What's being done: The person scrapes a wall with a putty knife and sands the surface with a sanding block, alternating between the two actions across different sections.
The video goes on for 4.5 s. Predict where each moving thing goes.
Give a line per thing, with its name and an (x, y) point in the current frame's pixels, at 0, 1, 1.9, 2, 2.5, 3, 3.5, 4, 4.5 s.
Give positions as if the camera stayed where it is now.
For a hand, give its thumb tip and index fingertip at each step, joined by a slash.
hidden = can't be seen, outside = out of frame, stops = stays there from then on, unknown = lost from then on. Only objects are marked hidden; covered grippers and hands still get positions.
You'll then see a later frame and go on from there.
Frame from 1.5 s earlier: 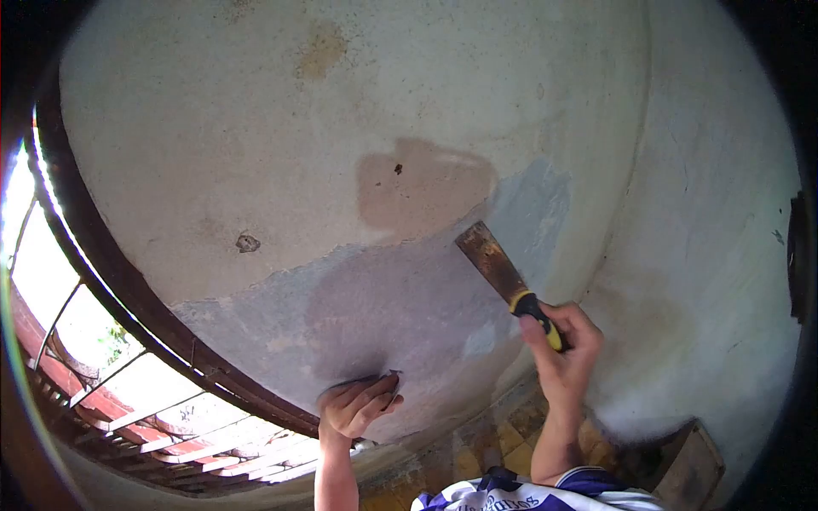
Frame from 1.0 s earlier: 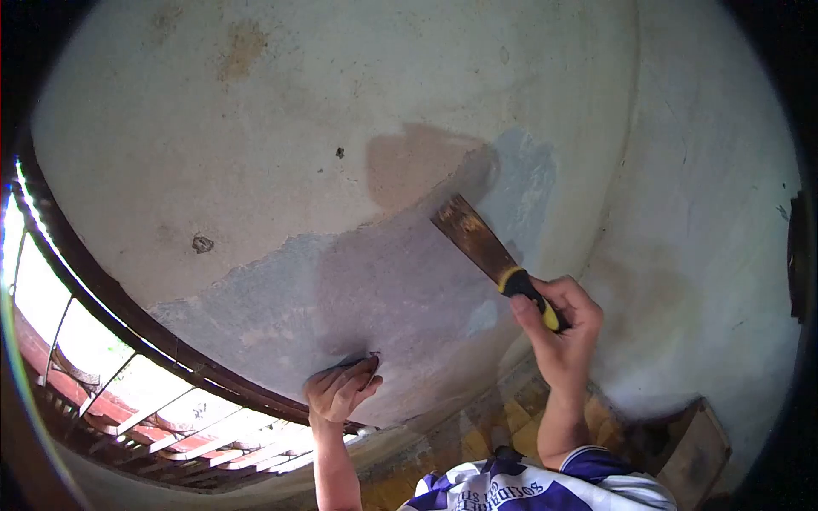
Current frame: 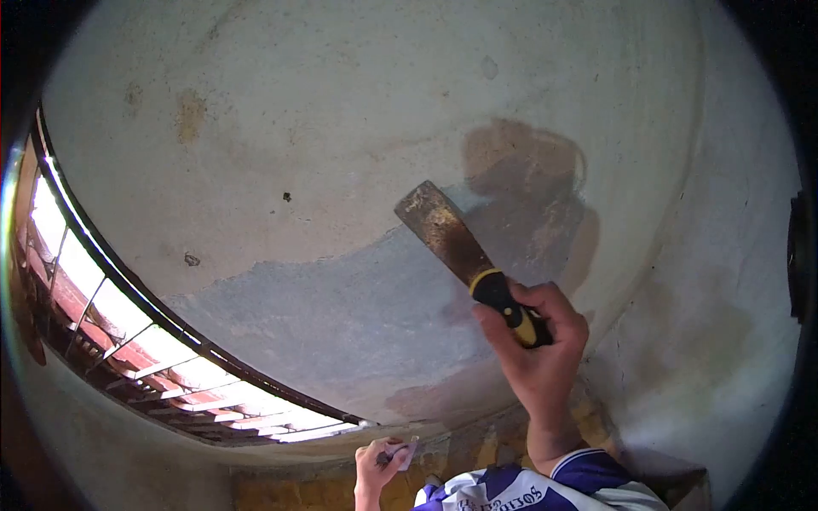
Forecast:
putty knife with black and yellow handle: (476, 268) (427, 385) (322, 378) (324, 417) (322, 412) (356, 352) (393, 414) (366, 320) (381, 422)
folded sandpaper pad: (400, 454) (410, 466) (344, 483) (342, 482) (325, 480) (344, 476) (400, 495) outside outside
left hand: (404, 453)/(394, 445) (409, 467)/(400, 457) (343, 479)/(338, 468) (341, 480)/(336, 469) (323, 476)/(320, 466) (342, 469)/(338, 460) (397, 491)/(390, 483) outside outside
right hand: (482, 322)/(507, 305) (454, 505)/(466, 473) (305, 494)/(327, 452) outside/(324, 475) outside/(329, 473) (350, 477)/(358, 432) outside/(422, 479) (390, 442)/(386, 400) (426, 510)/(413, 475)

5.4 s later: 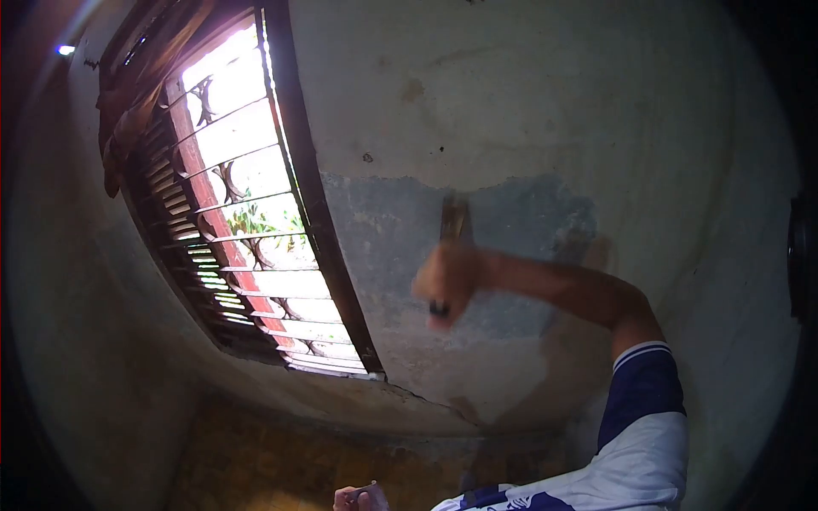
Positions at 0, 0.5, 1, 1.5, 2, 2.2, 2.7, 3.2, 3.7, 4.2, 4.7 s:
putty knife with black and yellow handle: (450, 243) (448, 233) (457, 318) (458, 235) (459, 296) (461, 345) (481, 374) (474, 332) (478, 238) (473, 250) (459, 298)
folded sandpaper pad: (373, 496) (383, 480) (402, 454) (399, 426) (362, 406) (366, 412) (384, 416) (396, 402) (398, 408) (390, 411) (386, 412)
left hand: (366, 492)/(360, 492) (376, 476)/(369, 475) (395, 451)/(389, 449) (392, 425)/(386, 422) (357, 402)/(353, 396) (362, 408)/(360, 399) (380, 412)/(380, 403) (393, 399)/(393, 390) (398, 402)/(396, 391) (385, 406)/(383, 398) (380, 411)/(379, 404)
right hand: (431, 340)/(441, 309) (431, 319)/(439, 288) (470, 394)/(469, 363) (439, 307)/(449, 278) (440, 313)/(467, 305) (442, 349)/(462, 343) (461, 392)/(478, 386) (470, 345)/(468, 347) (484, 246)/(473, 268) (479, 256)/(469, 282) (457, 319)/(453, 316)

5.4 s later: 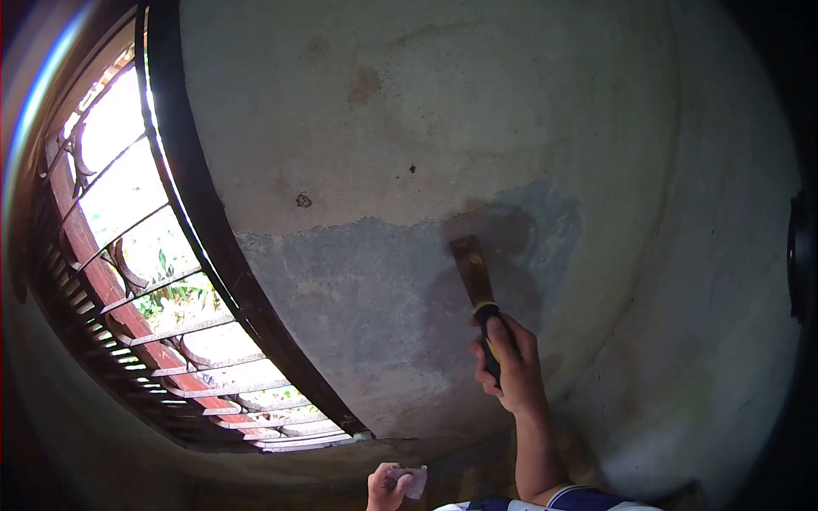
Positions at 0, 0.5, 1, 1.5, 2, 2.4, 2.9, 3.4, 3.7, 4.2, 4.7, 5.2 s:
putty knife with black and yellow handle: (482, 301) (472, 284) (470, 288) (479, 314) (499, 285) (514, 299) (508, 264) (530, 281) (516, 290) (480, 281) (460, 322) (400, 275)
folded sandpaper pad: (412, 480) (418, 481) (413, 492) (398, 499) (408, 498) (421, 492) (453, 474) (460, 471) (448, 473) (419, 494) outside outside
left hand: (409, 475)/(403, 466) (413, 476)/(407, 467) (407, 488)/(401, 480) (393, 493)/(386, 485) (402, 490)/(397, 483) (416, 487)/(410, 480) (449, 470)/(441, 463) (452, 466)/(446, 461) (442, 468)/(435, 462) (413, 488)/(407, 481) (381, 508)/(377, 503) outside
right hand: (496, 320)/(477, 330) (485, 305)/(466, 320) (482, 303)/(463, 318) (491, 320)/(472, 336) (513, 295)/(493, 312) (524, 310)/(505, 329) (519, 279)/(506, 306) (540, 288)/(526, 318) (524, 303)/(516, 334) (490, 295)/(482, 326) (471, 321)/(465, 353) (426, 276)/(414, 315)

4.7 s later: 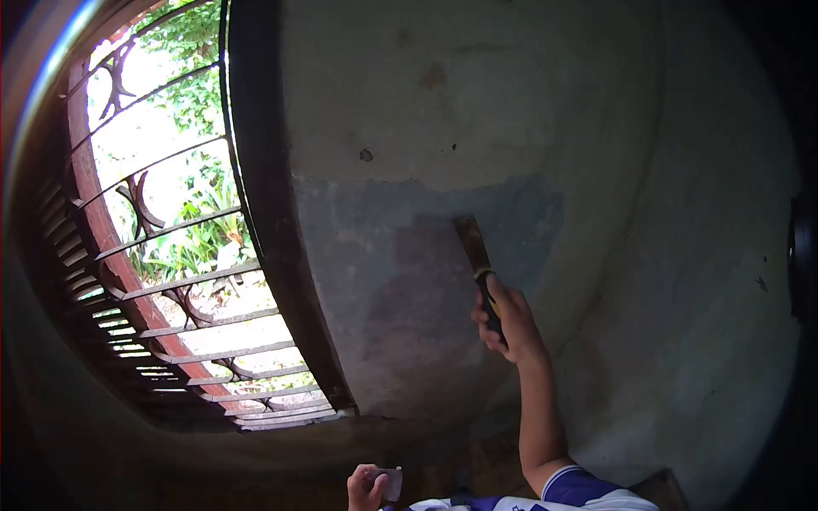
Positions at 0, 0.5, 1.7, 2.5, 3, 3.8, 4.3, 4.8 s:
putty knife with black and yellow handle: (482, 271) (449, 222) (528, 334) (552, 360) (546, 357) (526, 272) (521, 239) (515, 241)
folded sandpaper pad: (390, 482) (378, 493) (438, 227) (511, 239) (466, 248) (384, 265) (376, 275) (377, 274)
left hand: (383, 475)/(379, 470) (372, 486)/(368, 480) (423, 252)/(431, 214) (499, 258)/(509, 230) (545, 276)/(557, 263) (391, 288)/(395, 262) (400, 291)/(389, 262) (401, 294)/(391, 265)
right hand: (493, 269)/(483, 300) (472, 222)/(454, 257) (536, 338)/(529, 360) (556, 363)/(553, 378) (549, 361)/(546, 377) (543, 277)/(527, 291) (538, 241)/(520, 269) (531, 241)/(516, 273)

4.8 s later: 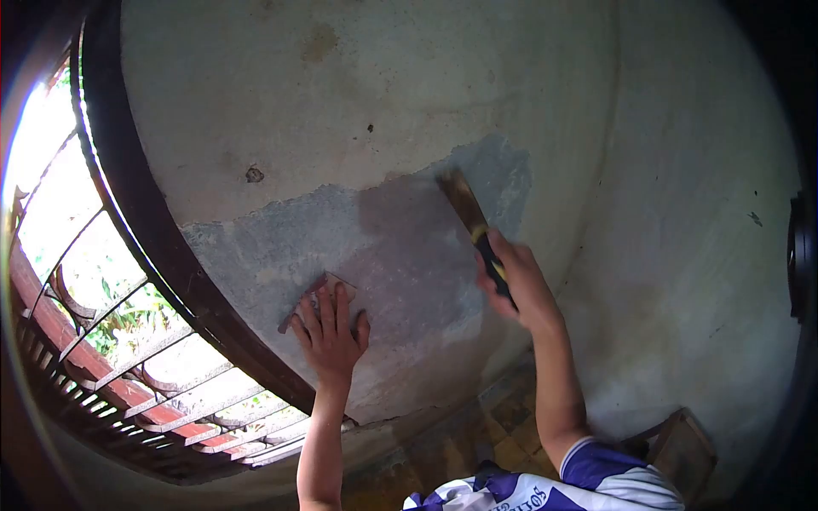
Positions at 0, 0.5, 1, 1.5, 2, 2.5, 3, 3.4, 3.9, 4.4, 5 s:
putty knife with black and yellow handle: (478, 230) (508, 223) (479, 198) (514, 201) (504, 211) (488, 209) (501, 234) (487, 234) (480, 242) (445, 239) (430, 242)
right hand: (499, 228)/(486, 268) (529, 221)/(517, 259) (496, 196)/(497, 241) (529, 190)/(537, 236) (524, 213)/(514, 242) (502, 206)/(500, 242) (522, 239)/(513, 270) (506, 233)/(499, 265) (496, 244)/(486, 273) (469, 238)/(461, 267) (450, 234)/(440, 269)

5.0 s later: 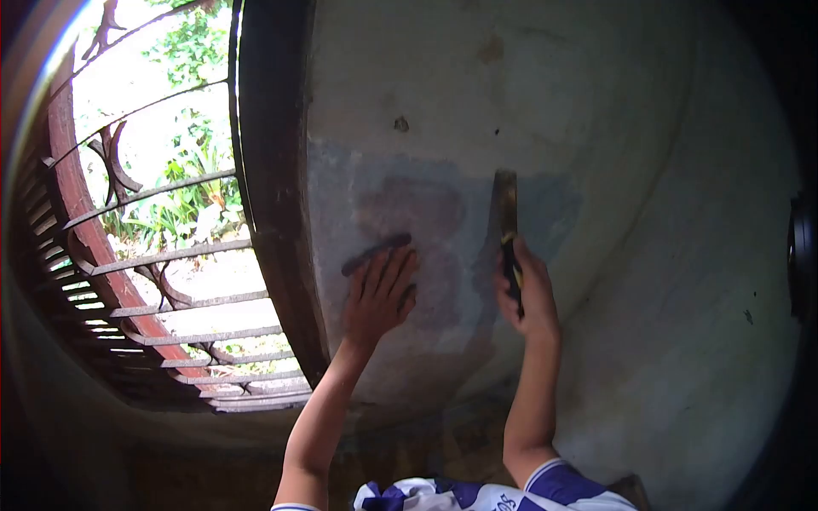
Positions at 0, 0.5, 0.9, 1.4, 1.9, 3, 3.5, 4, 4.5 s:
putty knife with black and yellow handle: (509, 238) (534, 272) (491, 366) (507, 310) (514, 281) (516, 226) (524, 240) (543, 243) (537, 268)
right hand: (528, 236)/(508, 262) (545, 290)/(523, 295) (500, 384)/(502, 364) (505, 339)/(505, 311) (508, 315)/(523, 284) (510, 257)/(517, 231) (521, 266)/(530, 239) (541, 273)/(550, 243) (534, 305)/(548, 271)

